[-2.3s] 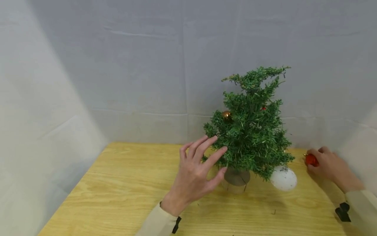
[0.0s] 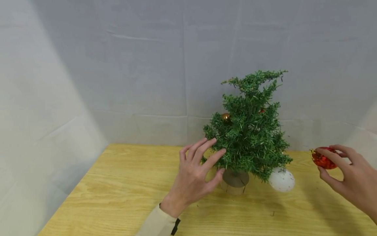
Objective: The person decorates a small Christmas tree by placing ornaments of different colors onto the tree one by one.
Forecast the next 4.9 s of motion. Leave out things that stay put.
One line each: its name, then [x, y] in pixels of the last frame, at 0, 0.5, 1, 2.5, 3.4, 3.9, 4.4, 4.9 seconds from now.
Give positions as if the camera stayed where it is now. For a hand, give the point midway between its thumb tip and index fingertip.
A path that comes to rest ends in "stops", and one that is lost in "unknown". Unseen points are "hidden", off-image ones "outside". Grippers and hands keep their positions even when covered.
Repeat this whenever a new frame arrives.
large red textured ball ornament: [325, 158] [321, 156] [313, 160] [268, 183] [257, 186] [260, 187] [265, 190] [269, 200]
left hand: [218, 158] [218, 158] [217, 158] [222, 165] [235, 179] [230, 179] [229, 179] [232, 180]
right hand: [310, 159] [307, 159] [301, 165] [256, 188] [246, 192] [248, 192] [251, 195] [252, 198]

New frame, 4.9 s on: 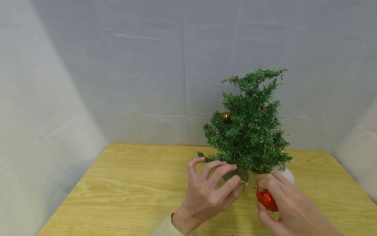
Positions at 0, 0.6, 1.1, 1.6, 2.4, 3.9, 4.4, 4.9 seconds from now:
large red textured ball ornament: [269, 198] [268, 196] [271, 192] [263, 187] [264, 179] [268, 168] [266, 171] [264, 173]
left hand: [232, 179] [235, 179] [236, 177] [242, 170] [249, 154] [252, 141] [252, 146] [244, 146]
right hand: [252, 196] [246, 184] [251, 181] [259, 176] [267, 157] [265, 145] [262, 150] [272, 153]

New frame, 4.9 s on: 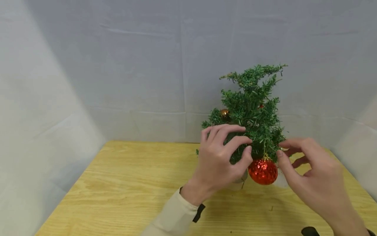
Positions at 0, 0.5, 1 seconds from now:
left hand: [243, 144] [225, 138] [218, 136]
right hand: [271, 151] [301, 143] [308, 146]

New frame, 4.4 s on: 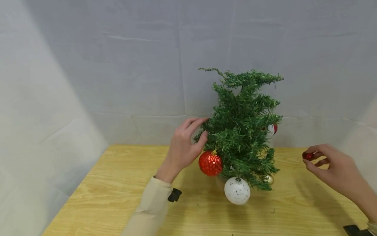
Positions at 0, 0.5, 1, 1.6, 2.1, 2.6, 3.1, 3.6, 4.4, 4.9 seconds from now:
small dark red ball ornament: [309, 156] [313, 151] [310, 151] [304, 157] [293, 162] [282, 168] [276, 173] [280, 175] [284, 184] [251, 160]
left hand: [202, 125] [202, 125] [203, 128] [215, 140] [232, 157] [246, 167] [248, 172] [239, 165] [240, 161] [237, 138]
right hand: [296, 158] [302, 155] [298, 155] [295, 162] [285, 170] [277, 178] [270, 181] [273, 182] [256, 174] [259, 149]

